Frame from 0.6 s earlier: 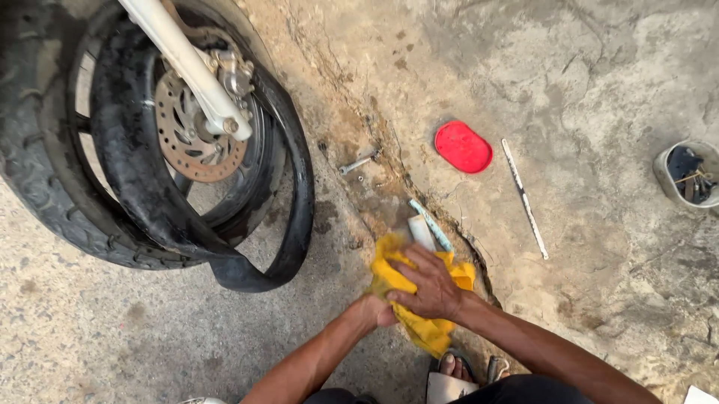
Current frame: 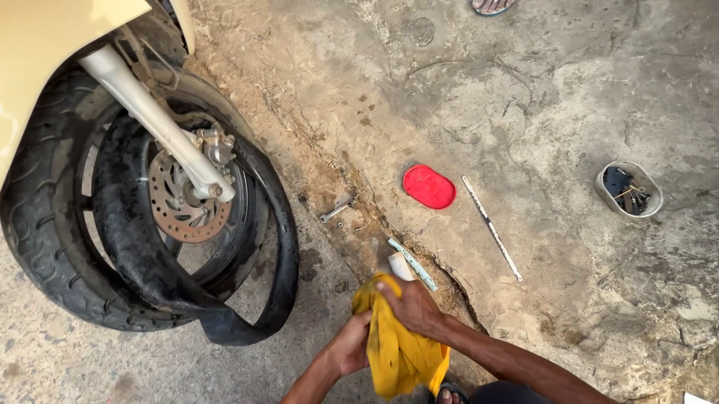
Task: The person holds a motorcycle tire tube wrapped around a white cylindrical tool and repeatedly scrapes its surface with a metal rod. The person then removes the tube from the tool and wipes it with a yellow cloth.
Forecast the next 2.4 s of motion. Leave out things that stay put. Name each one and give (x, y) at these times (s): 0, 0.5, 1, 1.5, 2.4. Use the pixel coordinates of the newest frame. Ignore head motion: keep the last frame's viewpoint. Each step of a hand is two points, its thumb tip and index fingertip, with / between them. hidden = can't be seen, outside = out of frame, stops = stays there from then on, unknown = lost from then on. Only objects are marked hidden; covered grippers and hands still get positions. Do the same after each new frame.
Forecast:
yellow cloth: (399, 342) (375, 371) (392, 370) stops
left hand: (387, 299)/(414, 308) (379, 301)/(370, 311) (394, 278)/(377, 269) (371, 232)/(367, 240) (384, 361)/(372, 393)
right hand: (375, 278)/(371, 272) (365, 340)/(369, 324) (403, 263)/(398, 258) (377, 309)/(367, 287) outside

